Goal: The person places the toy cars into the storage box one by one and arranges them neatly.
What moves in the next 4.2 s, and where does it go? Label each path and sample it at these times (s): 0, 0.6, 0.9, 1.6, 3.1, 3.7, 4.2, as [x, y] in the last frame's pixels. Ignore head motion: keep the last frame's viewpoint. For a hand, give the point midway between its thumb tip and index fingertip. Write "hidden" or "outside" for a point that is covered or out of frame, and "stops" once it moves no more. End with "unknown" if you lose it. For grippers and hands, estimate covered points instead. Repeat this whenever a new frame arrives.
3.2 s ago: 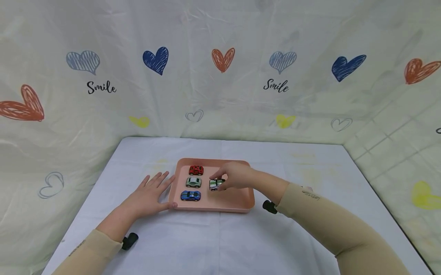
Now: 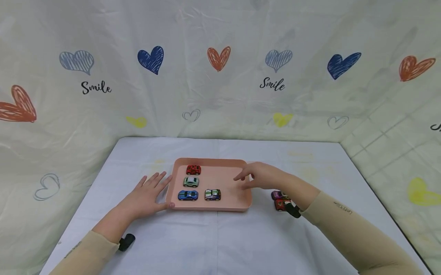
purple toy car: [279, 196] [279, 196] [279, 196] [281, 195] [277, 186] [268, 177] [253, 173]
right hand: [244, 185] [277, 189] [280, 190] [286, 195] [282, 186] [273, 177] [258, 173]

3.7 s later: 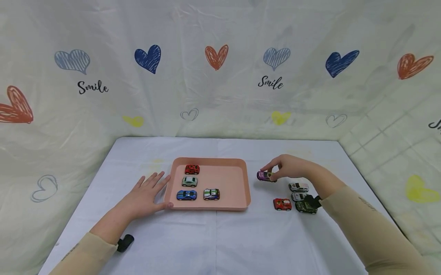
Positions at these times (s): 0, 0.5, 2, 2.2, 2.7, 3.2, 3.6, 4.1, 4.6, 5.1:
purple toy car: [267, 176] [251, 172] [212, 181] stops
right hand: [272, 176] [256, 172] [214, 181] [215, 181] [215, 181] [218, 177] [224, 171] [239, 173] [263, 182] [282, 197]

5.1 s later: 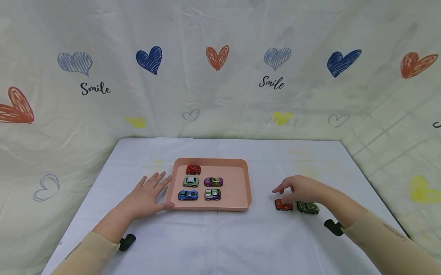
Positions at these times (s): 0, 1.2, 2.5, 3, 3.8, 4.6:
orange-red toy car with white markings: [284, 205] [283, 204] [270, 184] [251, 172] [221, 168] [214, 171]
right hand: [283, 198] [287, 206] [274, 184] [256, 173] [224, 168] [217, 171]

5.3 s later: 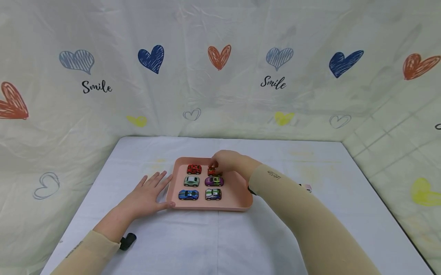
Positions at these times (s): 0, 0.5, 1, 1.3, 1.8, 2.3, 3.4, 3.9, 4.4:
right hand: [218, 171] [218, 170] [218, 168] [220, 167] [228, 162] [247, 165] [300, 184] [306, 187] [305, 187]

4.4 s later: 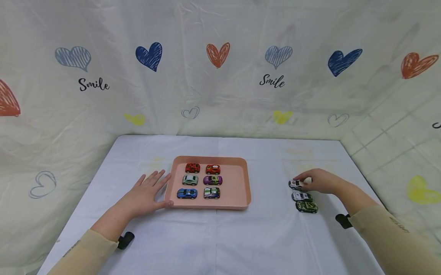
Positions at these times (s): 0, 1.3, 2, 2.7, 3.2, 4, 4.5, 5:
white and pink toy car: [298, 185] [283, 178] [263, 175] [242, 177] [236, 185] [235, 193] stops
right hand: [304, 186] [288, 178] [269, 175] [247, 178] [240, 186] [240, 193] [240, 193] [238, 187]

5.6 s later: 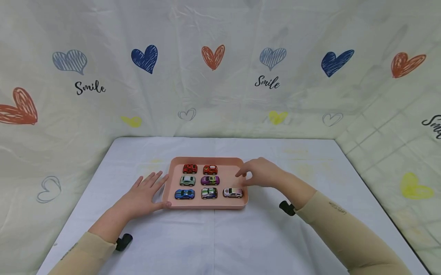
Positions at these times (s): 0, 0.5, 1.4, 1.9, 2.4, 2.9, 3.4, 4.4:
white and black toy police car: [297, 195] [297, 195] [298, 194] [298, 195] [298, 194] [297, 194] [293, 189] [268, 178]
right hand: [246, 182] [267, 184] [302, 194] [303, 196] [303, 196] [303, 196] [298, 190] [274, 179]

